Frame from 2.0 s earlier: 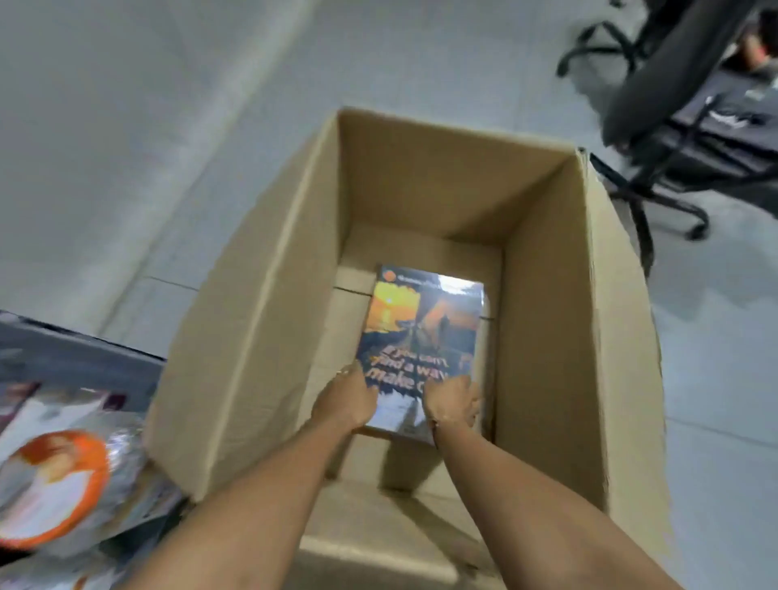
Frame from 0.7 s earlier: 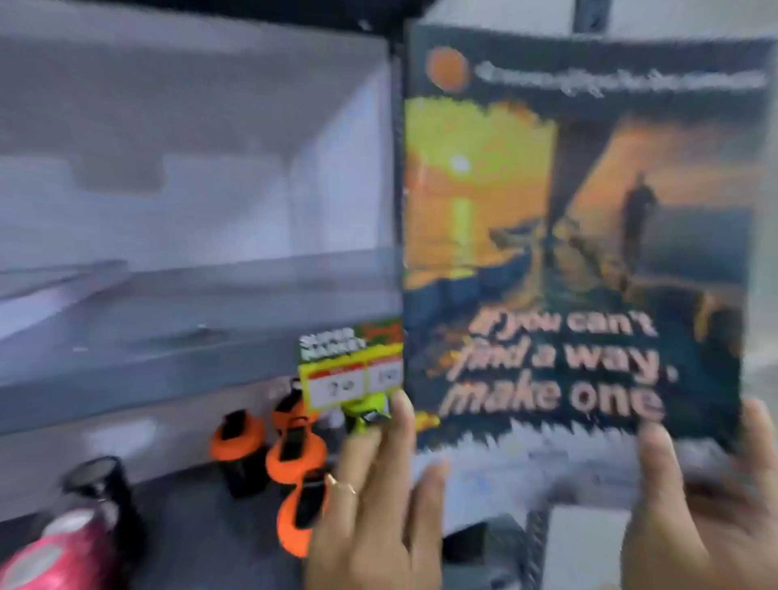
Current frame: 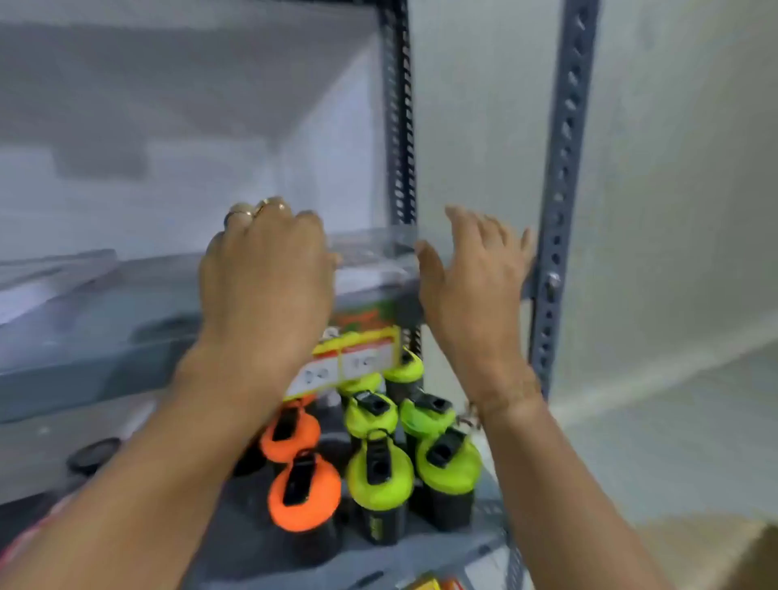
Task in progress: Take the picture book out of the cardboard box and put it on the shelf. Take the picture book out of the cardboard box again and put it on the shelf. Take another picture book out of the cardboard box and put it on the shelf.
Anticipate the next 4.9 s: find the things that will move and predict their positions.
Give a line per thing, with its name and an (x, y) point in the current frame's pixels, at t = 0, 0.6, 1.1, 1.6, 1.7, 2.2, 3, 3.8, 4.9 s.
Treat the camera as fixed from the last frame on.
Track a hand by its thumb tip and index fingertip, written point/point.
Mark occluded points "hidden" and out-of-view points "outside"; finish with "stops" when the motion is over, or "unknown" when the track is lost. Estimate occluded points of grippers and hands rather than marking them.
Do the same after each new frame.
dark sunset-cover book, "If you can't find a way": (371, 262) hidden hidden (354, 295) (354, 295) hidden hidden hidden hidden
dark sunset-cover book, "If you can't find a way": hidden outside outside outside (613, 171) (307, 248) hidden hidden hidden
colorful book, "Present is a gift": hidden hidden hidden hidden hidden hidden outside outside (355, 259)
left hand: (354, 273)/(338, 262) outside outside (540, 462)/(511, 402) (400, 369)/(364, 309) (211, 263)/(204, 269) outside outside (279, 263)/(281, 239)
right hand: (460, 262)/(474, 240) outside outside outside (666, 385)/(773, 364) (413, 235)/(410, 243) outside outside (461, 253)/(469, 236)

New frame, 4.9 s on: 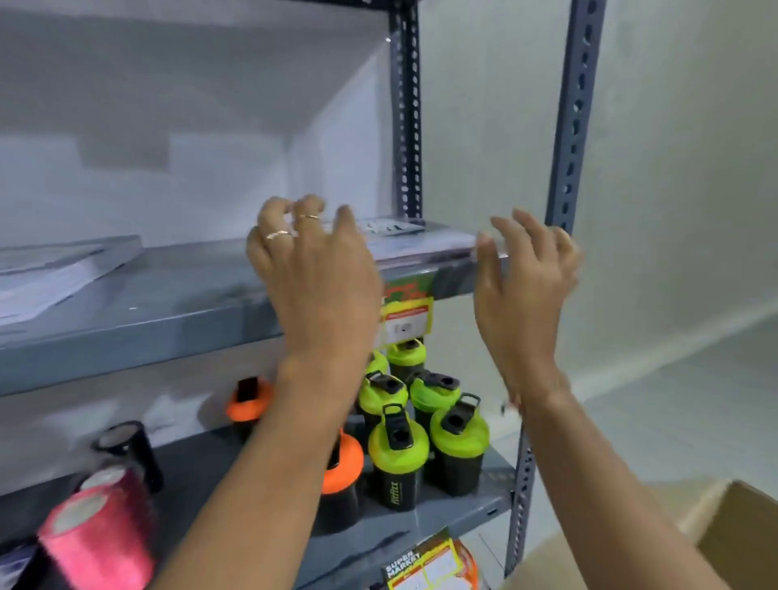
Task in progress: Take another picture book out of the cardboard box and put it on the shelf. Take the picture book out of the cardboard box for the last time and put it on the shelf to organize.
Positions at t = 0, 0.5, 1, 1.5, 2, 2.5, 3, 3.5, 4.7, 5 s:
colorful book, "Present is a gift": hidden outside outside outside (505, 94) (348, 219) (361, 219) (363, 220) (365, 219) (359, 221)
left hand: (338, 240)/(336, 220) outside outside outside/(683, 573) (355, 269)/(303, 212) (260, 221)/(259, 259) (298, 243)/(284, 231) (297, 238)/(280, 223) (294, 248)/(270, 224) (289, 243)/(267, 220)
right hand: (491, 233)/(494, 221) outside outside outside (562, 225)/(609, 208) (423, 205)/(433, 237) (433, 237)/(436, 219) (434, 234)/(438, 218) (442, 237)/(446, 216) (436, 236)/(440, 215)

